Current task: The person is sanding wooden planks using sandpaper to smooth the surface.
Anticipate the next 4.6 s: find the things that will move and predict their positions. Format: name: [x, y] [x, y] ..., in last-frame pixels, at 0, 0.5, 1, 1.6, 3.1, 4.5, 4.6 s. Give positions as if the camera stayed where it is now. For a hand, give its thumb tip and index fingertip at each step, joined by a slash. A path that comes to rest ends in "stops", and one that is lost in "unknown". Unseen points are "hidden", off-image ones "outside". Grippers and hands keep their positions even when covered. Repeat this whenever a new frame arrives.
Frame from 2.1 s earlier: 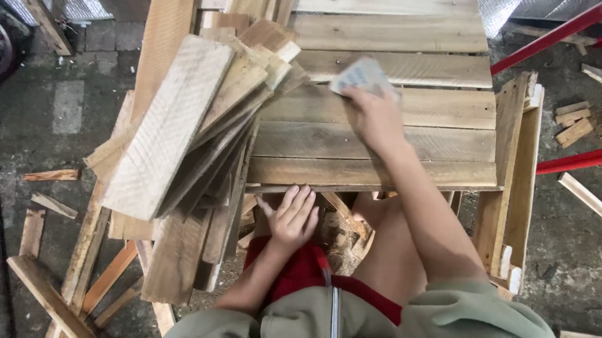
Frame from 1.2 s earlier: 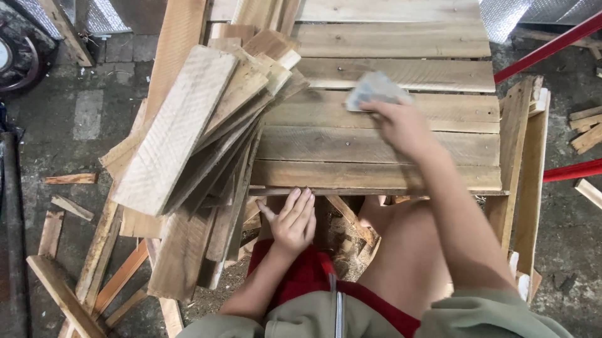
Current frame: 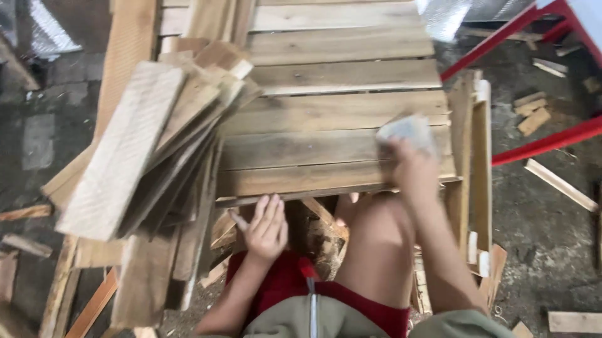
gray sandpaper sheet with blue print: [406, 138] [398, 171] [377, 181] [382, 155] [362, 159] [352, 148] [350, 149]
right hand: [406, 161]/[388, 144] [397, 200]/[375, 178] [376, 203]/[359, 190] [378, 182]/[365, 164] [352, 184]/[335, 173] [342, 172]/[330, 167] [339, 174]/[328, 168]

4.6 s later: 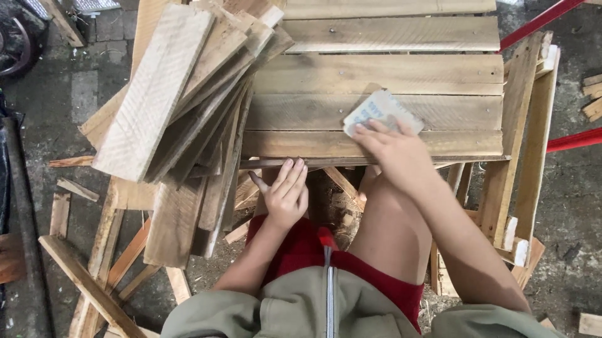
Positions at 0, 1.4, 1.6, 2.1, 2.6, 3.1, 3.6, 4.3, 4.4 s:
gray sandpaper sheet with blue print: [381, 117] [408, 48] [423, 42] outside [410, 0] [385, 12] outside outside outside
right hand: [366, 143]/[354, 136] [395, 80]/[379, 67] [416, 70]/[401, 65] [417, 52]/[411, 7] [401, 26]/[389, 10] [377, 44]/[366, 28] outside [384, 16]/outside outside

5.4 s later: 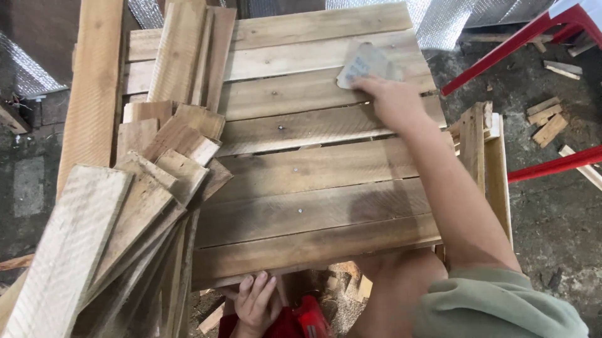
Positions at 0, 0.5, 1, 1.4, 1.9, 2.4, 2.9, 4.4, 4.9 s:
gray sandpaper sheet with blue print: [370, 69] [393, 56] [437, 31] [403, 19] [385, 13] [378, 12] [395, 1] [457, 81] [466, 160]
left hand: [269, 286]/[273, 278] [271, 290]/[270, 282] [275, 290]/[274, 273] [286, 272]/[281, 253] [282, 270]/[277, 253] [282, 271]/[278, 255] [277, 269]/[276, 252] [285, 265]/[288, 249] [285, 261]/[292, 248]
right hand: [370, 89]/[353, 83] [390, 74]/[376, 64] [444, 54]/[427, 38] [392, 29]/[387, 31] [372, 23]/[367, 20] [370, 27]/[359, 21] [389, 15]/[382, 14] [462, 106]/[437, 89] [471, 186]/[454, 169]

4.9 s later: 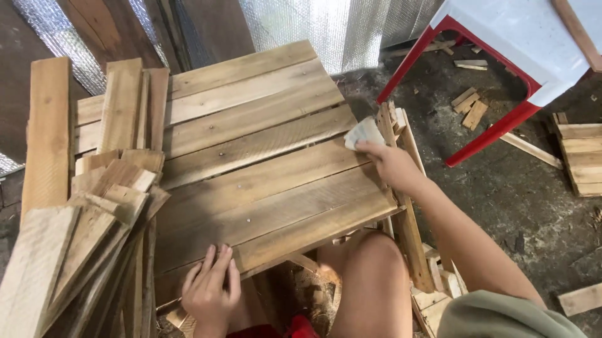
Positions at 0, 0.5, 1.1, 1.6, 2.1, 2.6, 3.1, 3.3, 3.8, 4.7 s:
gray sandpaper sheet with blue print: [365, 137] [309, 172] [351, 153] [376, 181] [342, 214] [341, 213] [331, 232] [379, 213] [374, 214] [284, 251]
left hand: [225, 263]/[227, 250] [227, 266]/[227, 254] [221, 264]/[224, 253] [228, 258]/[229, 249] [226, 258]/[227, 249] [225, 260]/[227, 251] [223, 261]/[224, 251] [222, 261]/[223, 252] [222, 260]/[223, 250] [260, 274]/[244, 249]
right hand: [374, 157]/[359, 148] [306, 199]/[297, 185] [346, 180]/[335, 164] [371, 202]/[353, 190] [339, 248]/[323, 232] [349, 240]/[325, 229] [327, 258]/[308, 244] [377, 233]/[361, 217] [373, 236]/[355, 220] [279, 288]/[268, 270]

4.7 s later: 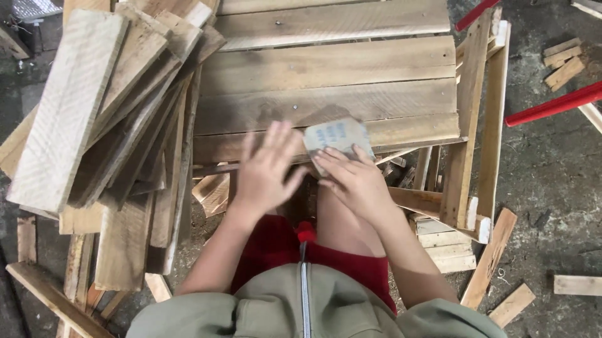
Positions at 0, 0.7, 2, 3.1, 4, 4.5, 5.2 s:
gray sandpaper sheet with blue print: [338, 145] [288, 98] [299, 77] [306, 80] [320, 73] [322, 71] [341, 68]
left hand: [305, 163]/[300, 130] [299, 117]/[305, 79] [309, 86]/[319, 72] [315, 90]/[315, 65] [333, 85]/[337, 60] [329, 80]/[334, 56] [356, 86]/[357, 58]
right hand: [321, 179]/[317, 158] [417, 96]/[425, 85] [425, 98]/[430, 88] [423, 99]/[431, 88] [425, 98]/[432, 87] stops

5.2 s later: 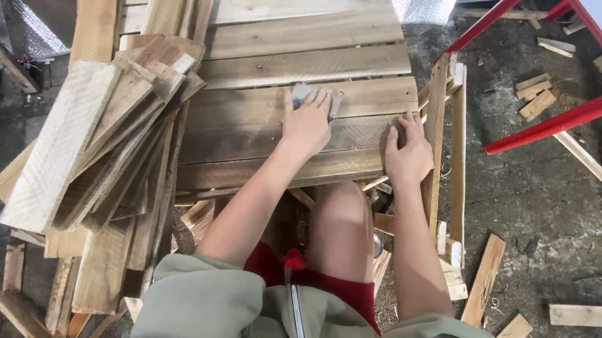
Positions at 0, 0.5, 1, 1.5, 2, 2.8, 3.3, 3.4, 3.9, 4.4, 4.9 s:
gray sandpaper sheet with blue print: [313, 104] [311, 113] [307, 127] [310, 125] [309, 135] [214, 145] [217, 142] [216, 135] [215, 128] [216, 115] [222, 107]
left hand: [327, 121]/[328, 95] [325, 130]/[326, 105] [324, 142]/[323, 119] [324, 142]/[324, 118] [319, 153]/[324, 132] [229, 153]/[211, 136] [231, 149]/[215, 131] [234, 139]/[214, 123] [232, 133]/[212, 118] [234, 118]/[219, 109] [239, 106]/[218, 96]

